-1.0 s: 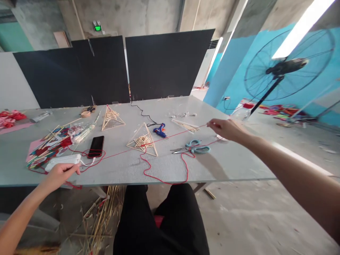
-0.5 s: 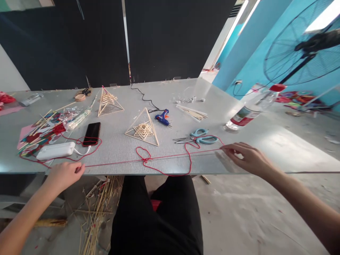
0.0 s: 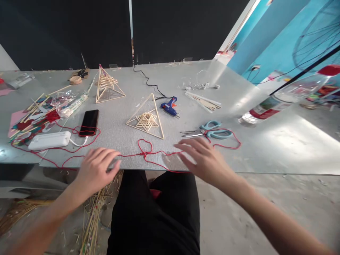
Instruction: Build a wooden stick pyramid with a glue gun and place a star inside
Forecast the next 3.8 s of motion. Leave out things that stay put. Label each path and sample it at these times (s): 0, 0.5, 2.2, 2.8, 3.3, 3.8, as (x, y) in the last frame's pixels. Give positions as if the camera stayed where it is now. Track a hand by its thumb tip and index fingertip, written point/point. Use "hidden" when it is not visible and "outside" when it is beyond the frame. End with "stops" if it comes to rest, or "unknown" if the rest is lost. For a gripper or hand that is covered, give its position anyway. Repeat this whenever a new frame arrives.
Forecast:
red string: (144, 153) (145, 152) hidden hidden (99, 173) (82, 180)
left hand: (116, 161)/(121, 155) (141, 155)/(143, 154) unknown
right hand: (186, 157)/(178, 147) (153, 153)/(148, 153) unknown

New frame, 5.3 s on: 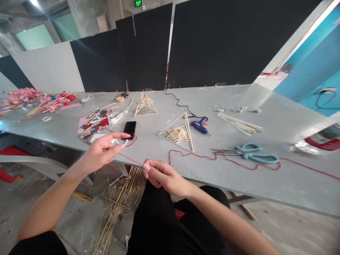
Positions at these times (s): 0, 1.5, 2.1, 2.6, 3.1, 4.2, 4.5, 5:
red string: (135, 162) (160, 165) (173, 166) (188, 175) (207, 207) (217, 208) (221, 208) (228, 206)
left hand: (124, 148)/(128, 139) (78, 131)/(75, 126) unknown
right hand: (142, 166)/(145, 179) (198, 174)/(196, 188) (219, 179)/(214, 189) (194, 175)/(191, 179) (225, 196)/(223, 209) (229, 215)/(224, 220) (228, 214)/(231, 218) (245, 215)/(242, 220)

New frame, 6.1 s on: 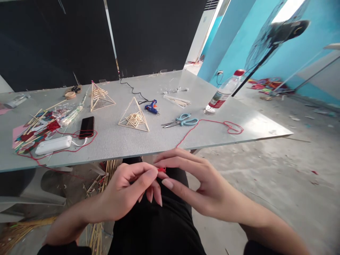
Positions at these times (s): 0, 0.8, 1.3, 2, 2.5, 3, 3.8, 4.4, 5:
red string: (161, 170) (163, 179) (159, 178) (164, 174) (168, 175) (167, 173) (167, 175) (167, 177) (167, 172)
left hand: (158, 171)/(171, 181) (155, 178)/(163, 191) (154, 183)/(159, 186) (158, 180)/(163, 178) (159, 181)/(166, 175) (160, 180)/(166, 176) (163, 180)/(166, 182) (168, 181)/(166, 180) (143, 173)/(132, 184)
right hand: (166, 181)/(156, 169) (168, 182)/(164, 184) (166, 182)/(161, 180) (171, 182)/(167, 178) (170, 181)/(167, 177) (172, 178)/(169, 174) (172, 179)/(169, 179) (172, 179)/(170, 179) (188, 167)/(183, 170)

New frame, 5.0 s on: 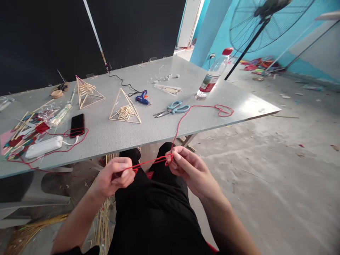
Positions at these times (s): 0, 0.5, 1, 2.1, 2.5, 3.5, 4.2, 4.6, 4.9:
red string: (154, 161) (141, 157) (124, 168) (120, 171) (138, 145) (133, 177) (145, 174) (139, 169) (146, 172)
left hand: (131, 164)/(122, 176) (83, 160)/(78, 169) (108, 171)/(128, 166) (104, 157)/(112, 166) (103, 158)/(99, 168) (116, 221)/(94, 203) (148, 222)/(141, 162) (162, 202)/(146, 188) (163, 205)/(149, 181)
right hand: (174, 153)/(171, 157) (178, 150)/(177, 155) (145, 167)/(142, 153) (137, 165)/(142, 177) (169, 136)/(168, 145) (153, 162)/(144, 143) (148, 165)/(143, 158) (139, 152)/(125, 149) (160, 157)/(158, 151)

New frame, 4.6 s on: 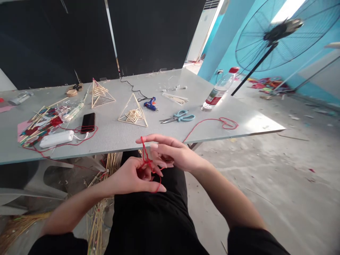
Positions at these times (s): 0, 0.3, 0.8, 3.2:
red string: (148, 162) (153, 167) (152, 176) (170, 146)
left hand: (166, 193)/(152, 181) (167, 196)/(154, 176) (159, 189)/(147, 181) (130, 139)/(125, 127)
right hand: (150, 146)/(137, 144) (166, 154)/(165, 150) (177, 172)/(183, 179) (195, 148)/(180, 130)

